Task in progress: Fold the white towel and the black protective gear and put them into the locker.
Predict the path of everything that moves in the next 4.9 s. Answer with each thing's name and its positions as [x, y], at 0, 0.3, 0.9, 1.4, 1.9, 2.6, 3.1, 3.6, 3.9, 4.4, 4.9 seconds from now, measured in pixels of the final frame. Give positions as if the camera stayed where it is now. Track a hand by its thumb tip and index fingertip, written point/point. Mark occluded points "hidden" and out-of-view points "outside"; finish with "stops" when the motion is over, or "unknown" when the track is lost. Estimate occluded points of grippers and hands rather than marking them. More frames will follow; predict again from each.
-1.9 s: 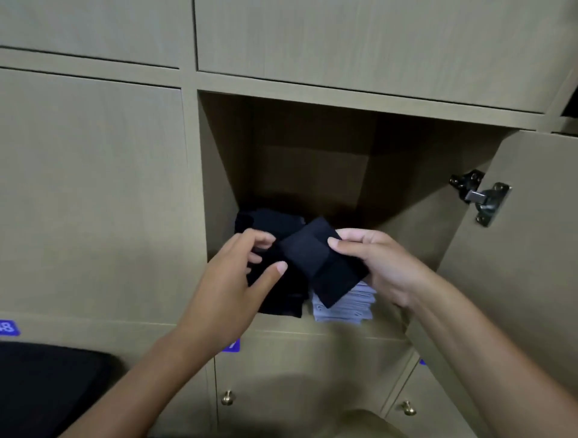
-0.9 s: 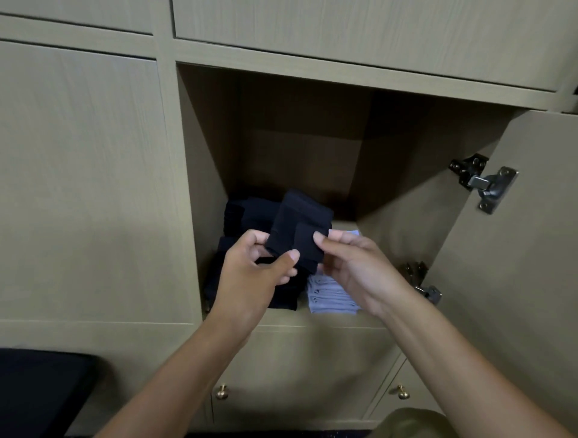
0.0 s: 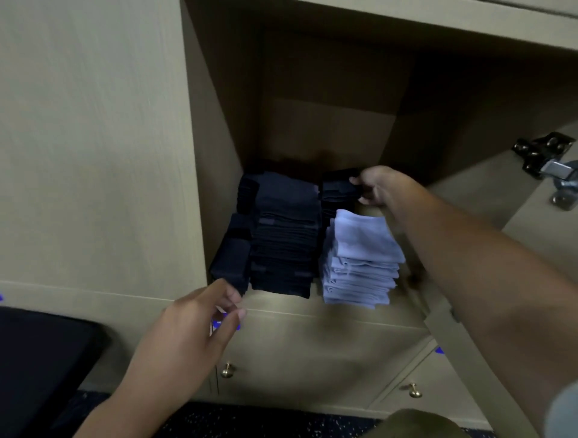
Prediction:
black wrist wrap: [341, 185] [336, 193] [335, 199] stops
black wrist wrap: hidden hidden hidden hidden hidden outside outside [65, 385] [155, 360] [205, 341] [235, 309]
left hand: [245, 311]/[240, 308] [239, 304]/[235, 303] [244, 300]/[237, 297] [224, 302]/[217, 301] [48, 419]/[31, 417] outside outside [56, 408]/[31, 405] [149, 381]/[146, 377] [157, 348]/[138, 313] [212, 297]/[204, 293]
right hand: [351, 184]/[355, 182] [343, 191]/[350, 191] [347, 202]/[354, 201] [332, 166]/[337, 167] [223, 278]/[221, 263] [171, 390]/[166, 368] [175, 395]/[170, 372] [139, 380]/[133, 369] [182, 345]/[177, 326] [221, 322]/[217, 299] [259, 297]/[254, 278]

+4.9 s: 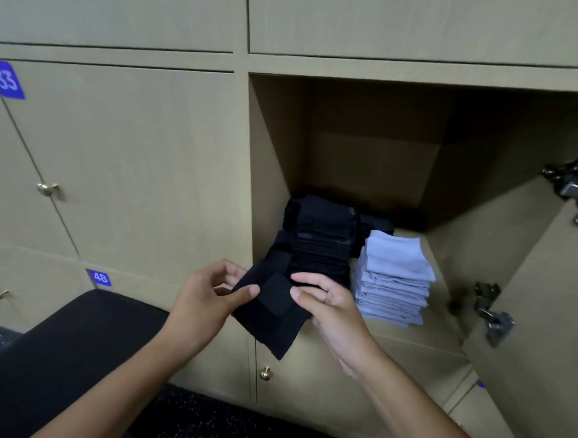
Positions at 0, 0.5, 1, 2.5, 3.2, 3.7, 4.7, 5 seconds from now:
black wrist wrap: [274, 303] [342, 241] [402, 186] [374, 219] stops
black wrist wrap: outside outside outside outside outside outside outside [3, 393]
left hand: [256, 288]/[250, 284] [329, 241]/[309, 246] [325, 268]/[321, 269] [301, 277]/[297, 271] [143, 362]/[132, 364] outside outside [1, 389]/outside
right hand: [292, 292]/[290, 278] [347, 264]/[360, 274] [419, 185]/[420, 186] [389, 210]/[395, 216] [257, 298]/[250, 288] [193, 376]/[187, 365] [200, 386]/[196, 375] [201, 385]/[195, 374]

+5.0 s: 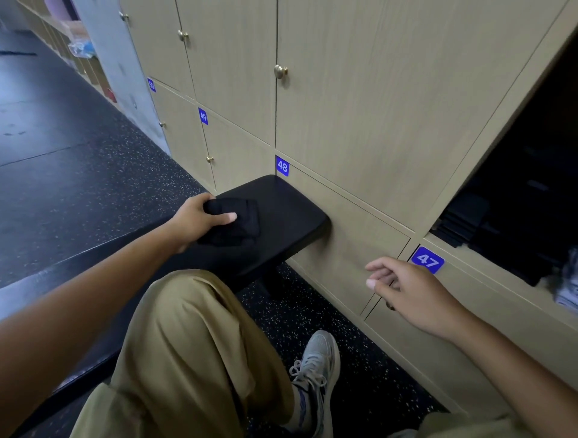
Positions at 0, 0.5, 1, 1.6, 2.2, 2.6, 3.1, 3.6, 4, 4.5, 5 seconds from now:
black wrist wrap: [231, 220] [384, 245] [524, 260] outside outside outside outside outside outside outside hidden
left hand: [236, 216]/[224, 211] [379, 238]/[370, 228] [484, 268]/[478, 234] [553, 230]/[546, 227] outside outside outside outside outside outside outside
right hand: [370, 281]/[364, 270] [392, 242]/[390, 226] [508, 252]/[511, 234] outside outside outside outside outside outside outside outside

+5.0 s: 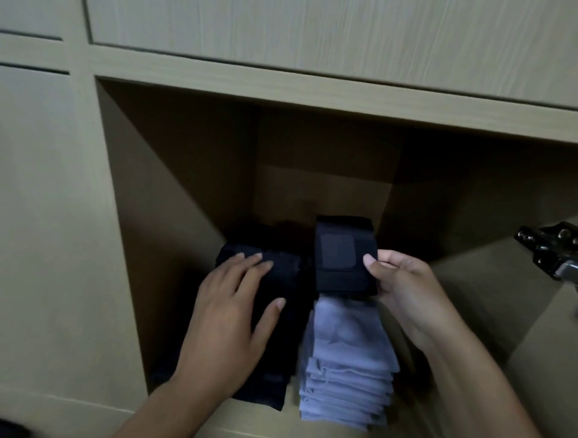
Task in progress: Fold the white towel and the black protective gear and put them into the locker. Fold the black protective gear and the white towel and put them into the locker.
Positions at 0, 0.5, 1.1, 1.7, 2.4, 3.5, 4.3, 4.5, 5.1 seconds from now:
black wrist wrap: [345, 256] [334, 237] [282, 233] [246, 242] [244, 247] hidden hidden hidden hidden
left hand: [277, 298]/[269, 266] [292, 348]/[274, 324] [296, 345]/[288, 294] [291, 339]/[285, 286] [288, 336]/[280, 289] outside unknown
right hand: [365, 259]/[354, 255] [347, 244]/[345, 241] [292, 232]/[288, 229] [259, 244]/[256, 240] [263, 241]/[262, 246] [157, 411]/[154, 412] unknown

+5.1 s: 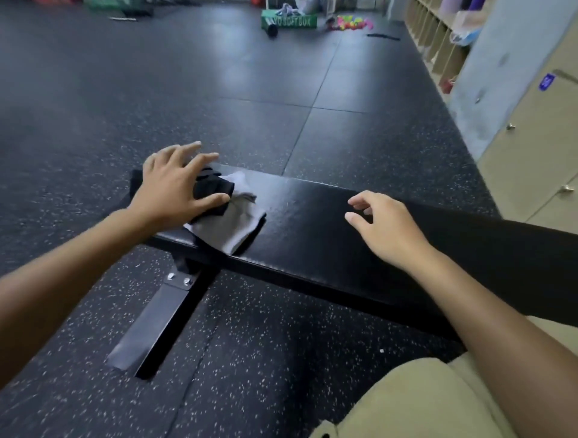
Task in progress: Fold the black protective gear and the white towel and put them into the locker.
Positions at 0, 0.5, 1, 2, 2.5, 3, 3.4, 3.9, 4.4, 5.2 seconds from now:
black wrist wrap: [211, 191] [203, 197] [261, 216] outside outside outside outside outside hidden hidden
white towel: [231, 219] [228, 223] [284, 255] outside outside outside outside stops
pile of black protective gear: [167, 191] [170, 197] [224, 210] [463, 253] [557, 275] [571, 274] [559, 272] [567, 259] stops
left hand: [227, 198]/[216, 159] [202, 188]/[200, 166] [261, 209]/[257, 182] outside/[522, 227] outside outside outside outside unknown
right hand: [348, 213]/[349, 203] [286, 200]/[297, 191] [254, 221]/[266, 194] [570, 291]/[558, 257] outside outside outside outside unknown

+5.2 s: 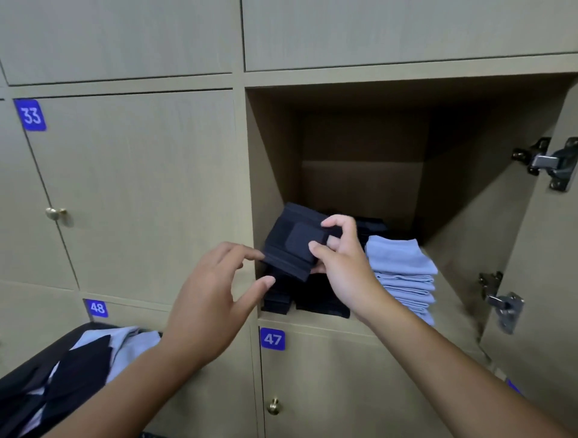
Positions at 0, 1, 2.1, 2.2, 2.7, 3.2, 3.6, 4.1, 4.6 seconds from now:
black wrist wrap: [297, 241] [329, 226] [344, 207] [338, 209] [330, 214] [331, 214] [331, 214] hidden hidden
left hand: [274, 279]/[264, 262] [306, 227]/[304, 238] [357, 275]/[343, 241] [355, 274]/[342, 240] [354, 272]/[342, 239] [350, 260]/[338, 235] [335, 249]/[326, 238] [247, 272]/[244, 264] [102, 322]/[101, 311]
right hand: [312, 243]/[318, 226] [345, 244]/[348, 249] [362, 211]/[359, 208] [356, 211]/[353, 209] [344, 215]/[353, 219] [342, 213]/[345, 214] [342, 212]/[339, 217] [283, 266]/[282, 266] [176, 329]/[178, 314]

